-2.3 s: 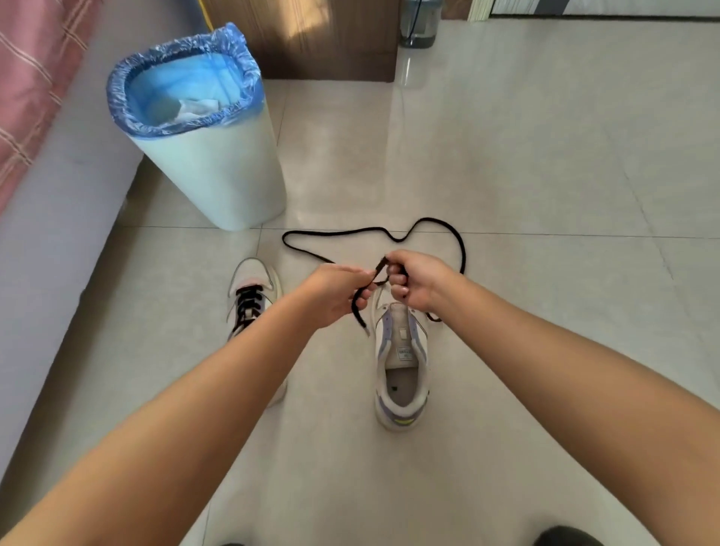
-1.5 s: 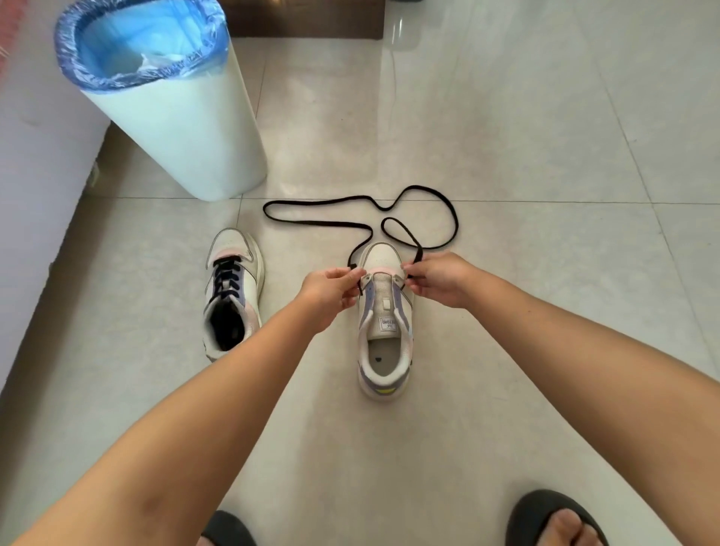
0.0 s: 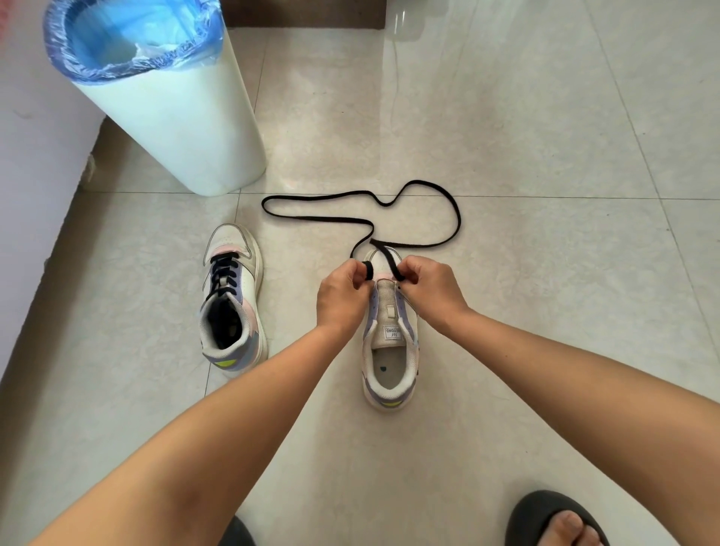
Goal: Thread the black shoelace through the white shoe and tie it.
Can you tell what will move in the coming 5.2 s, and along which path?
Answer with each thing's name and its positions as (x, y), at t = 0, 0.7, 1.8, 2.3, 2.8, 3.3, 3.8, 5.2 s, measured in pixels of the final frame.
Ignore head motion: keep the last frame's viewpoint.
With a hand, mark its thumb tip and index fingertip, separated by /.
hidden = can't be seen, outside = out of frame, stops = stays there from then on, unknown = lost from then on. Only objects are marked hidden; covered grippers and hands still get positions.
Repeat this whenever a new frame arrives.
left hand: (370, 282)/(368, 277) (374, 302)/(371, 291) (370, 305)/(373, 302) (364, 310)/(368, 302) (374, 308)/(372, 295) (362, 331)/(363, 322) (363, 329)/(368, 322) (370, 305)/(372, 302)
right hand: (404, 285)/(396, 281) (401, 301)/(409, 290) (395, 290)/(386, 282) (404, 301)/(401, 307) (380, 299)/(382, 291) (384, 292)/(385, 287) (380, 288)/(383, 279) (413, 297)/(407, 303)

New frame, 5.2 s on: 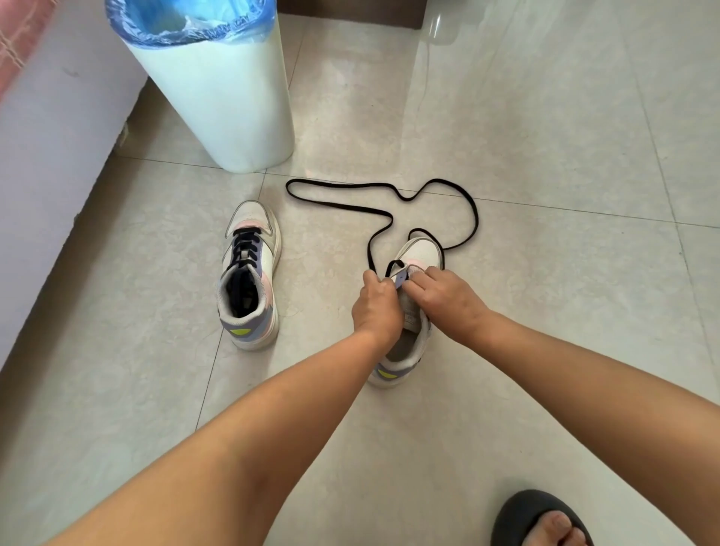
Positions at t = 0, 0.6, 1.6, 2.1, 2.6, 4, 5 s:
left hand: (384, 293)/(385, 291) (416, 266)/(412, 264) (425, 309)/(398, 269) (416, 314)/(388, 287) (385, 300)/(367, 289) (409, 319)/(388, 306) unknown
right hand: (428, 287)/(421, 294) (424, 266)/(426, 262) (407, 274)/(403, 277) (413, 279)/(405, 281) (432, 450)/(391, 444) (402, 293)/(393, 315) unknown

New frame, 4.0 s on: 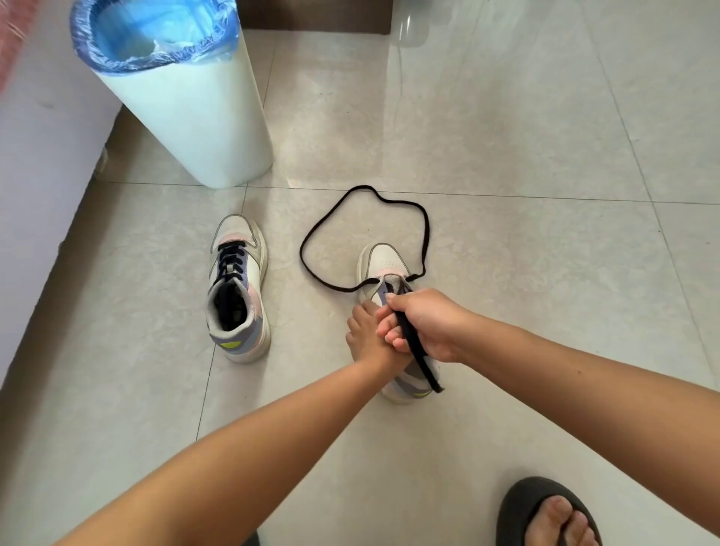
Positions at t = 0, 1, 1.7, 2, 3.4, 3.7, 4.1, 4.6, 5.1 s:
black shoelace: (371, 189) hidden (408, 336) (403, 356) (411, 351) (409, 349) (424, 348) stops

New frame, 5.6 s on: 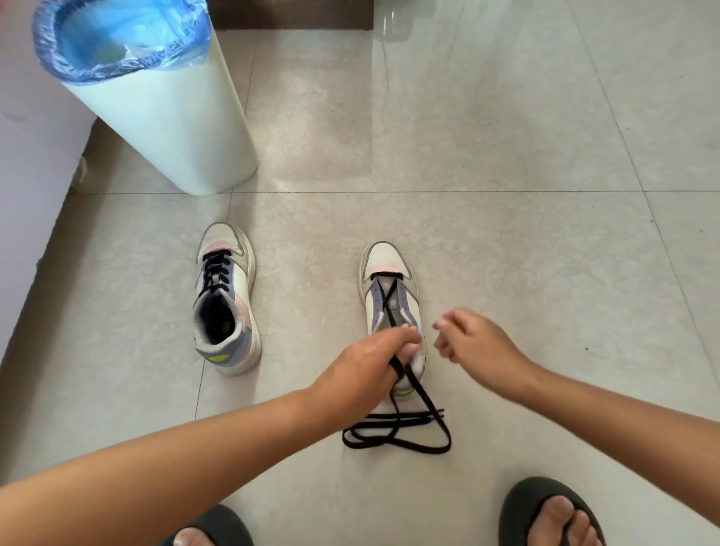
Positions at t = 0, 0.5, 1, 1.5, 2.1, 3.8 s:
black shoelace: (411, 377) (380, 388) (385, 390) (391, 394) (429, 383) (457, 334)
white sneaker with purple trim: (393, 317) (391, 322) (397, 331) (401, 334) (398, 338) (425, 338)
left hand: (410, 344)/(418, 337) (375, 357)/(392, 352) (380, 354)/(401, 357) (389, 353)/(409, 358) (419, 392)/(445, 385) (433, 318)/(400, 282)
right hand: (438, 317)/(433, 339) (390, 354)/(409, 367) (416, 351)/(423, 353) (421, 371)/(429, 362) (415, 352)/(414, 383) (462, 342)/(451, 373)

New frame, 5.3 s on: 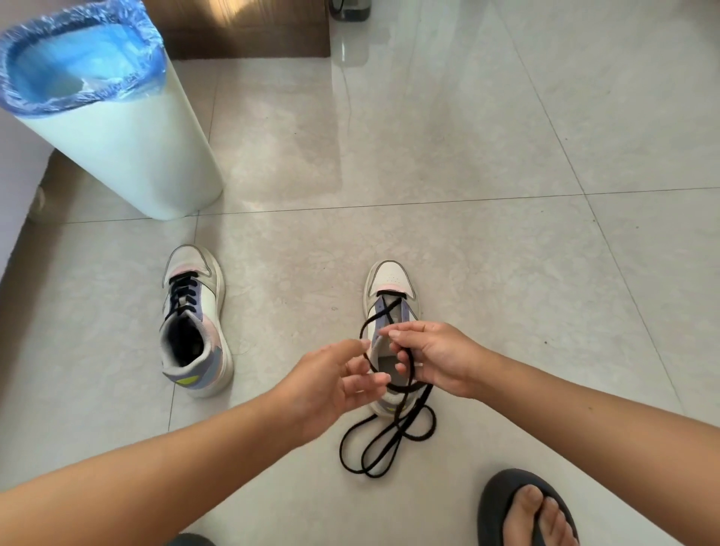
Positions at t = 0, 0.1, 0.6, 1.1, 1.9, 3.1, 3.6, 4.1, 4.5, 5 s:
black shoelace: (409, 385) (418, 386) (429, 372) (432, 361) (396, 333) (388, 297) (383, 296) (387, 291) stops
left hand: (365, 342)/(369, 350) (356, 325)/(357, 341) (362, 315)/(366, 318) (353, 299)/(352, 316) (287, 313)/(297, 327) (213, 284)/(229, 288) (367, 300)/(364, 296) (373, 295)/(371, 288) stops
right hand: (389, 337)/(380, 336) (392, 344)/(381, 340) (434, 340)/(435, 329) (564, 304)/(565, 308) (437, 255)/(423, 258) (382, 251)/(375, 252) (402, 308)/(393, 313) (393, 307)/(390, 306) stops

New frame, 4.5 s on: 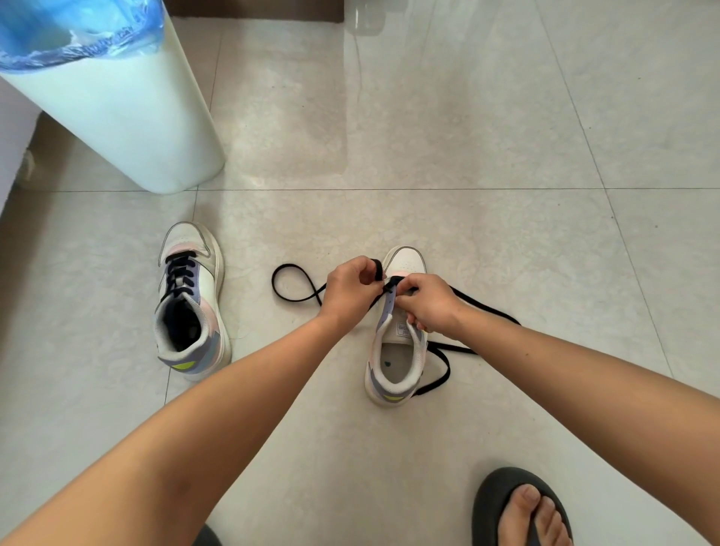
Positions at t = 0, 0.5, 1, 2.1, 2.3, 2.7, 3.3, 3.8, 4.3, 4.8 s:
black shoelace: (393, 281) (391, 281) (393, 284) (383, 281) (381, 281) (388, 266) (378, 253) (372, 267) stops
white sneaker with purple trim: (398, 326) (396, 324) (396, 324) (397, 323) (396, 321) (389, 307) (371, 291) (385, 308) (391, 312) (390, 313)
left hand: (380, 285)/(381, 280) (375, 284)/(379, 278) (380, 276)/(389, 278) (386, 335)/(373, 320) (373, 347)/(366, 345) (360, 340)/(360, 331) (344, 261)/(347, 248) (349, 286)/(347, 261) (291, 213)/(285, 216) (281, 285)/(280, 282)
right hand: (399, 299)/(396, 297) (397, 296)/(393, 294) (398, 298)/(392, 294) (395, 291)/(394, 300) (397, 290)/(394, 299) (491, 463)/(464, 465) (376, 279)/(386, 266) (381, 289)/(384, 287) (387, 287)/(391, 294) (390, 286)/(393, 292)

